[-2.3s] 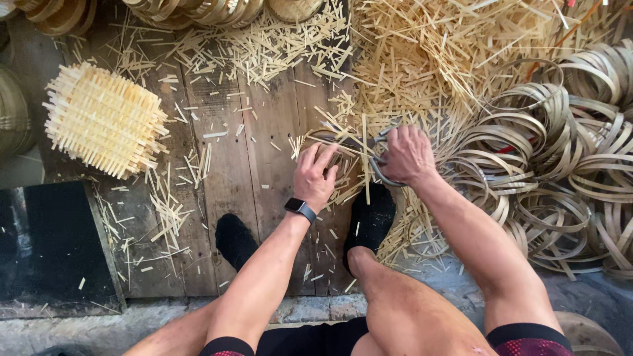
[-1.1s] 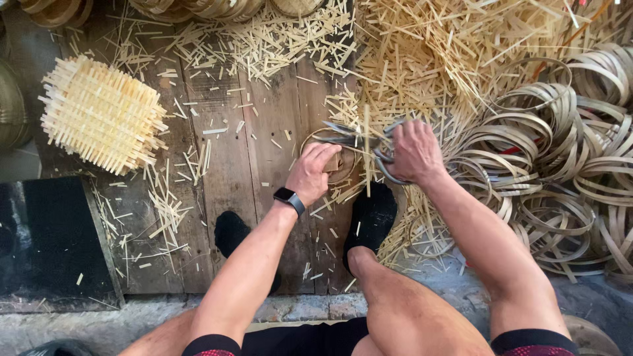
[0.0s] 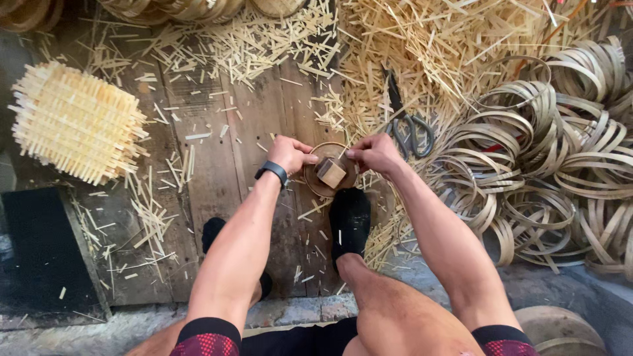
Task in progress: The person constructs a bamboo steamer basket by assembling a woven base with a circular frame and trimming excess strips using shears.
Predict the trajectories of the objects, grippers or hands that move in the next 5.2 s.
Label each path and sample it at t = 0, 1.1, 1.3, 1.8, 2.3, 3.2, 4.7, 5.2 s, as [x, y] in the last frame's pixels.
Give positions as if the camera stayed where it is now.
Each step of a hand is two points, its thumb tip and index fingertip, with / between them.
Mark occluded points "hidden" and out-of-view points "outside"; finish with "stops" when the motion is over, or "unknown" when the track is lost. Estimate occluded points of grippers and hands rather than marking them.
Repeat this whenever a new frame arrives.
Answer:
round wooden mold with block handle: [329, 171] [325, 167] [326, 175] [322, 165] [341, 169] [323, 141] [313, 153] [310, 154]
small round woven bamboo basket: [328, 168] [324, 161] [324, 165] [316, 155] [298, 169] hidden hidden hidden
woven bamboo mat for a basket base: hidden hidden hidden hidden hidden hidden [206, 128] [163, 111]
small stack of woven bamboo mats: hidden hidden hidden hidden hidden hidden [206, 132] [196, 141]
left hand: [315, 159]/[309, 151] [305, 168]/[308, 157] [318, 179]/[318, 160] [317, 150]/[308, 137] [289, 136]/[286, 153] [299, 193]/[314, 176] [177, 151]/[174, 153] [116, 123]/[112, 129]
right hand: [348, 154]/[350, 155] [349, 160]/[358, 142] [345, 163]/[336, 155] [323, 179]/[341, 156] [362, 155]/[355, 158] [330, 161]/[339, 146] [334, 154]/[335, 163] [333, 153]/[335, 154]

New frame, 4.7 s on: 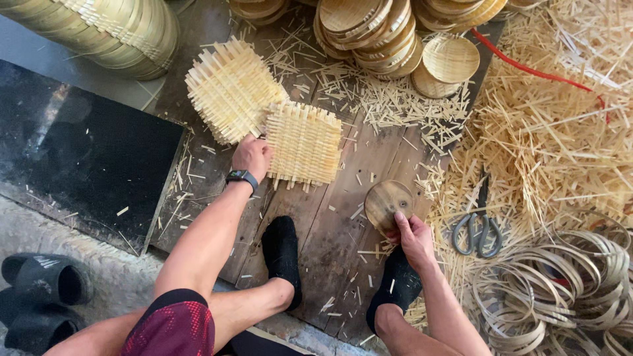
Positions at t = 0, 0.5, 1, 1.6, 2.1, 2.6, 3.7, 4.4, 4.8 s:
woven bamboo mat for a basket base: [303, 142] [296, 116] [293, 141] [302, 143] [301, 142] [357, 136] [376, 200] [373, 197] [403, 205]
left hand: [271, 149]/[267, 149] [264, 109]/[255, 111] [265, 144]/[257, 144] [308, 190]/[305, 155] [306, 186]/[306, 185] [326, 171]/[340, 161] [360, 199]/[354, 189] [364, 194]/[350, 172] [413, 179]/[402, 159]
right hand: [398, 214]/[392, 222] [399, 213]/[397, 215] [414, 221]/[408, 222] [418, 226]/[413, 230] [410, 226]/[407, 228] [428, 215]/[413, 212] [401, 218]/[405, 218] [509, 263]/[514, 265] [561, 308]/[557, 312]

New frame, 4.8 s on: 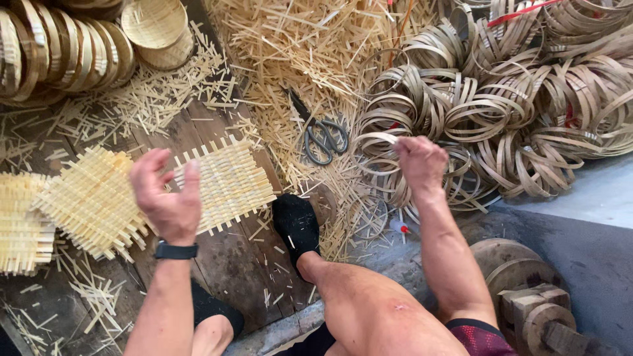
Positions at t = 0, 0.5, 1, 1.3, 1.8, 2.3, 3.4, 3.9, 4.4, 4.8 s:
thin bamboo ring: [380, 154] [306, 215] [256, 185] [259, 204] [242, 197] [241, 182] [237, 181] [236, 183] [240, 185] [240, 180]
left hand: [192, 163]/[169, 155] [266, 142]/[284, 186] [200, 167]/[228, 165] [231, 173]/[236, 187] [195, 165]/[202, 183] [215, 189]/[210, 183] [214, 189]/[207, 187] [211, 186]/[205, 186] [226, 159]/[228, 153] [230, 151]/[227, 159]
right hand: [398, 142]/[399, 146] [297, 187]/[287, 177] [290, 158]/[278, 167] [273, 166]/[281, 184] [262, 164]/[265, 177] [266, 167]/[267, 164] [258, 168]/[259, 163] [257, 170]/[258, 164] [245, 202]/[250, 217] [245, 208]/[248, 220]

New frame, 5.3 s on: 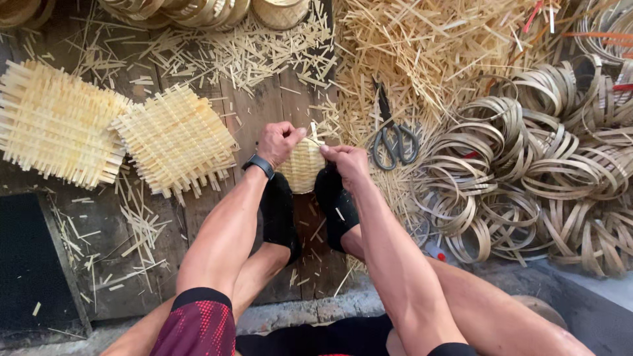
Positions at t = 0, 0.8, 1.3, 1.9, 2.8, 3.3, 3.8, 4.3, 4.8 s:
large metal shears: [389, 126] [389, 126] [378, 141] [354, 167] [362, 150] [363, 149] [357, 147] [365, 146] [357, 148]
round wooden mold with block handle: hidden [309, 163] [304, 142] [313, 152] [316, 155] [312, 156] [310, 158] [306, 158] [314, 160]
woven bamboo mat for a basket base: [303, 163] [314, 177] [310, 140] [318, 150] [322, 152] [318, 154] [314, 157] [310, 156] [319, 155]
thin bamboo ring: [302, 166] [309, 164] [304, 144] [313, 153] [316, 155] [312, 156] [310, 158] [306, 157] [313, 158]
left hand: [303, 130]/[297, 139] [304, 187]/[304, 171] [316, 160]/[310, 137] [325, 161]/[308, 144] [318, 167]/[317, 145] [317, 170]/[313, 147] [314, 167]/[308, 146] [303, 171]/[312, 151] [318, 170]/[308, 145]
right hand: [322, 147]/[324, 152] [411, 168]/[413, 164] [382, 160]/[386, 151] [355, 184]/[375, 171] [374, 155]/[383, 147] [374, 152]/[388, 146] [378, 152]/[385, 143] [375, 156]/[394, 141] [365, 156]/[384, 141]

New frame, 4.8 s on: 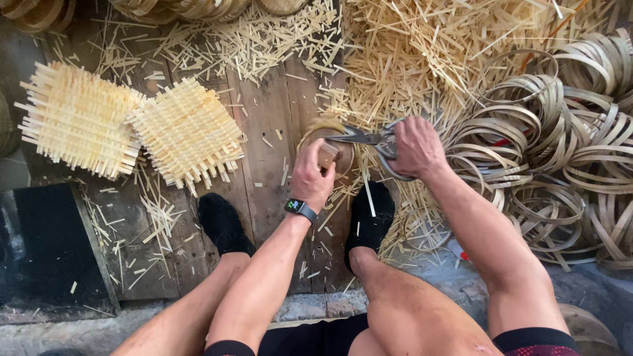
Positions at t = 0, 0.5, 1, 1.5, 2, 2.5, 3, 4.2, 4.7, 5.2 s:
large metal shears: [374, 139] [369, 140] [365, 138] [375, 134] [385, 111] [393, 107] stops
round wooden mold with block handle: [327, 153] [329, 157] [324, 158] [328, 158] [327, 159] [336, 165] [339, 170] [330, 151] [330, 161] [332, 171]
woven bamboo mat for a basket base: [325, 148] [327, 156] [323, 156] [327, 157] [326, 158] [334, 164] [338, 167] [328, 152] [329, 161] [322, 165]
thin bamboo ring: [326, 151] [328, 157] [324, 157] [328, 158] [327, 159] [335, 165] [338, 167] [328, 152] [329, 161] [324, 164]
left hand: [332, 164]/[320, 138] [326, 168]/[331, 145] [335, 170]/[338, 146] [332, 174]/[339, 151] [328, 176]/[340, 158] [338, 187]/[353, 173] [324, 157]/[322, 145] [320, 167]/[323, 169] [318, 172]/[320, 176] [308, 151]/[316, 146]
right hand: [383, 148]/[404, 131] [383, 153]/[400, 128] [379, 151]/[399, 127] [387, 148]/[406, 128] [399, 131]/[415, 119] [352, 153]/[353, 147] [349, 154]/[354, 149] [350, 157]/[352, 158] [353, 162]/[356, 165] [327, 182]/[333, 162]

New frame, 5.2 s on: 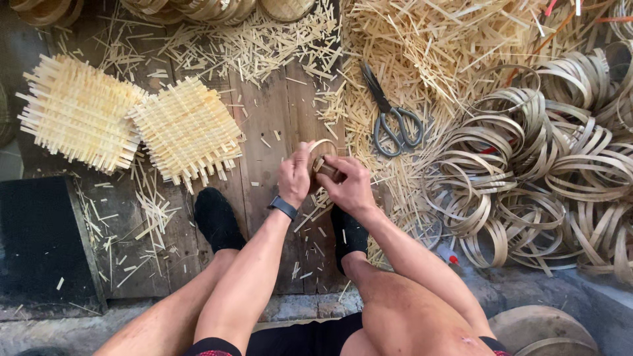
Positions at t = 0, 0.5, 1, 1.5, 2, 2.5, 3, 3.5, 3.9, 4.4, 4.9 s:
round wooden mold with block handle: [325, 168] [364, 156] [360, 162] [347, 163] [314, 154] [317, 151] [320, 156] hidden hidden hidden hidden
woven bamboo mat for a basket base: [316, 161] [289, 158] [279, 164] hidden hidden hidden hidden hidden hidden hidden hidden
thin bamboo ring: [318, 161] [289, 158] [279, 164] hidden hidden hidden hidden hidden hidden hidden hidden
square woven bamboo mat: hidden hidden hidden [173, 126] [173, 126] [199, 123] [249, 115] [312, 149] [312, 147] [309, 137] [320, 144]
left hand: [304, 146]/[311, 143] [256, 137]/[269, 144] [265, 144]/[266, 143] [238, 72]/[256, 91] [239, 134]/[238, 134] [186, 140]/[181, 142] [211, 123]/[200, 118] [287, 156]/[275, 140] [286, 155]/[278, 145] [281, 147]/[273, 136] [261, 125]/[248, 115]
right hand: [321, 179]/[327, 159] [380, 158]/[371, 150] [376, 163]/[369, 154] [365, 161]/[357, 154] [333, 153]/[329, 156] [335, 155]/[332, 162] [360, 137]/[345, 141] [340, 155]/[345, 148] [341, 153]/[345, 146] [344, 144]/[350, 136] [559, 116]/[550, 109]

